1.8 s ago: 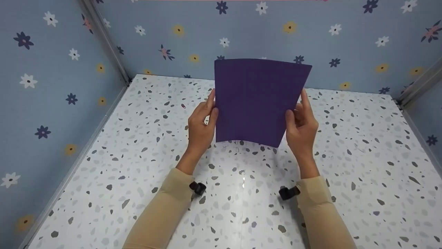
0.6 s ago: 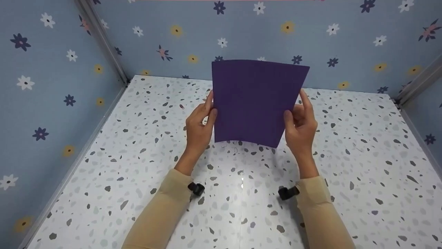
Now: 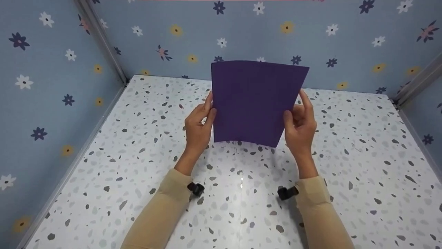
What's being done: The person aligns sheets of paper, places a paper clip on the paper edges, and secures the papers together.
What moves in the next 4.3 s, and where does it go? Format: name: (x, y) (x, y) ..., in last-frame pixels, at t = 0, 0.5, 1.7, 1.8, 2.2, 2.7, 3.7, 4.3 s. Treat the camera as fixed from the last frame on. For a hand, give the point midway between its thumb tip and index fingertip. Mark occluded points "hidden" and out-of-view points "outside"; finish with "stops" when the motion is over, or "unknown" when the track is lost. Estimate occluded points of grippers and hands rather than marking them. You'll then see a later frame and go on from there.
right hand: (288, 97) (291, 96) (299, 64) (297, 60) (283, 53) (269, 50) (248, 56) (249, 56)

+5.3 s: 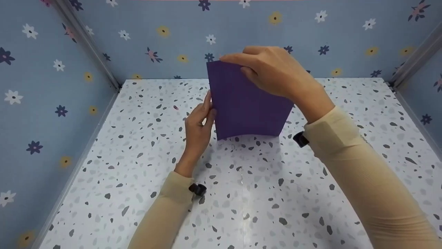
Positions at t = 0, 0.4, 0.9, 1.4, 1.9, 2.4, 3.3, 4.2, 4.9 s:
right hand: (227, 60) (227, 61) (230, 60) (238, 59) (243, 58) (245, 59) (253, 57) (263, 57) (267, 58)

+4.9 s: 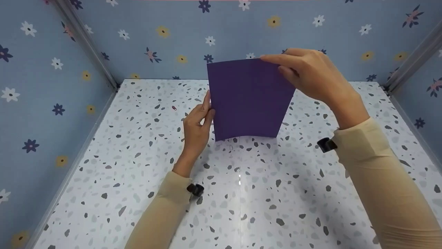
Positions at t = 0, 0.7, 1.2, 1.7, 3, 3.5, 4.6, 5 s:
right hand: (267, 60) (271, 60) (274, 59) (276, 59) (280, 60) (283, 60) (287, 61) (289, 61)

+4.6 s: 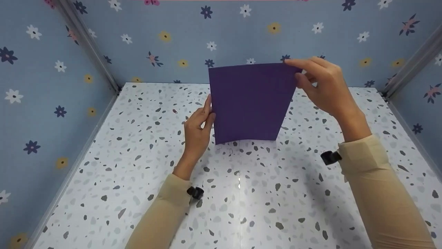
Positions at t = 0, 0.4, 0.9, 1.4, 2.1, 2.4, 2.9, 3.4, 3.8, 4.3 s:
right hand: (287, 66) (289, 66) (291, 67) (294, 67) (295, 71) (294, 74) (293, 77) (290, 83) (288, 85) (287, 89)

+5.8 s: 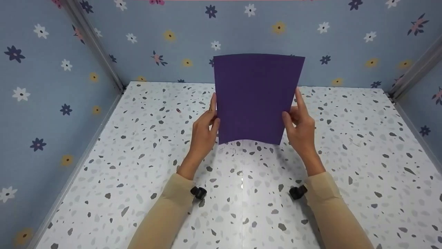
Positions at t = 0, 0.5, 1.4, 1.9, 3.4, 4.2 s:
stack of purple paper sheets: (255, 98) (253, 98) (254, 101) (255, 106) (254, 111) (256, 112)

